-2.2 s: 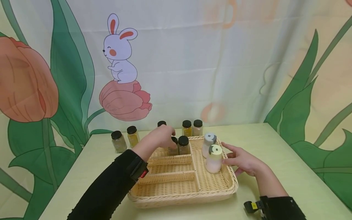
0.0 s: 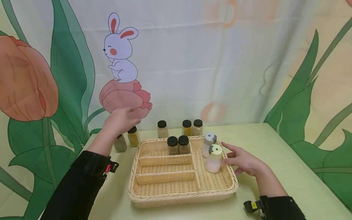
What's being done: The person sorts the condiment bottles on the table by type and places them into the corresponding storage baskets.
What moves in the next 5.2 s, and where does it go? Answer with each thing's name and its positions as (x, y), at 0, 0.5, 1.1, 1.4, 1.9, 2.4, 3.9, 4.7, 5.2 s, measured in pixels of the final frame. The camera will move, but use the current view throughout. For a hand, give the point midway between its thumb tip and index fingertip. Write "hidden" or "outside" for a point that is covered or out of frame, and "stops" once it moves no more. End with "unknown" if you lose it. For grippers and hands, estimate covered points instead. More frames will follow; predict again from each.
brown spice jar with black lid: (120, 143) (120, 143) (120, 143) (120, 143) (122, 141) (122, 140) (121, 142) (119, 139) (116, 135)
left hand: (139, 114) (130, 118) (124, 126) (124, 129) (125, 132) (124, 132) (122, 133) (120, 130) (119, 126)

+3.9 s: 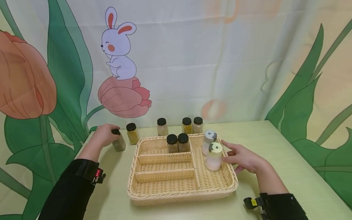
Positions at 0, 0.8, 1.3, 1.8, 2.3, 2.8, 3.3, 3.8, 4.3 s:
brown spice jar with black lid: (118, 141) (116, 138) (114, 134) (111, 132) (110, 130) (113, 128) (118, 127) (125, 128) (133, 128)
left hand: (121, 131) (120, 128) (118, 124) (115, 121) (114, 119) (118, 118) (124, 118) (129, 119) (137, 119)

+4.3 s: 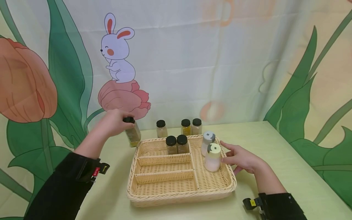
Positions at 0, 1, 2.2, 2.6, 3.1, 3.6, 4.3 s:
brown spice jar with black lid: (132, 130) (148, 133) (157, 140) (160, 143) (161, 145) stops
left hand: (136, 121) (151, 124) (162, 132) (164, 134) (165, 137) (166, 138) (166, 140)

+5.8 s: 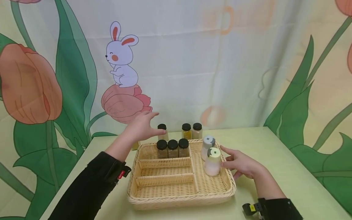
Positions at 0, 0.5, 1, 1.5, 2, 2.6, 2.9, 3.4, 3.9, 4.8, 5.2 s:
left hand: (162, 122) (172, 120) (186, 122) (195, 124) (198, 125) (200, 126) (198, 127) (200, 127) (199, 128) (199, 129) (200, 124)

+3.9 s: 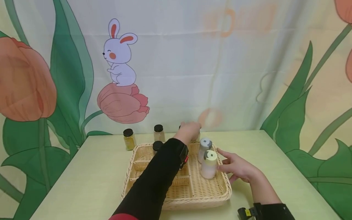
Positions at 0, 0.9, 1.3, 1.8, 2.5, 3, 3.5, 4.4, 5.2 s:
pale spice jar with black lid: (196, 136) (196, 136) (195, 132) (197, 128) (193, 122) (186, 122) (182, 127) (179, 145) (179, 158)
left hand: (197, 130) (197, 131) (198, 126) (201, 121) (197, 115) (191, 113) (187, 120) (184, 136) (182, 152)

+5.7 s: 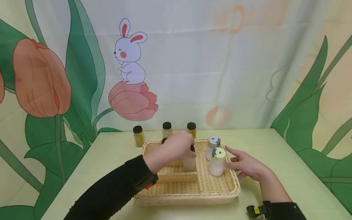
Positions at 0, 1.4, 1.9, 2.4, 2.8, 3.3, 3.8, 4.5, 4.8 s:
left hand: (190, 152) (191, 157) (190, 158) (191, 158) (190, 156) (188, 148) (185, 136) (174, 125) (170, 120)

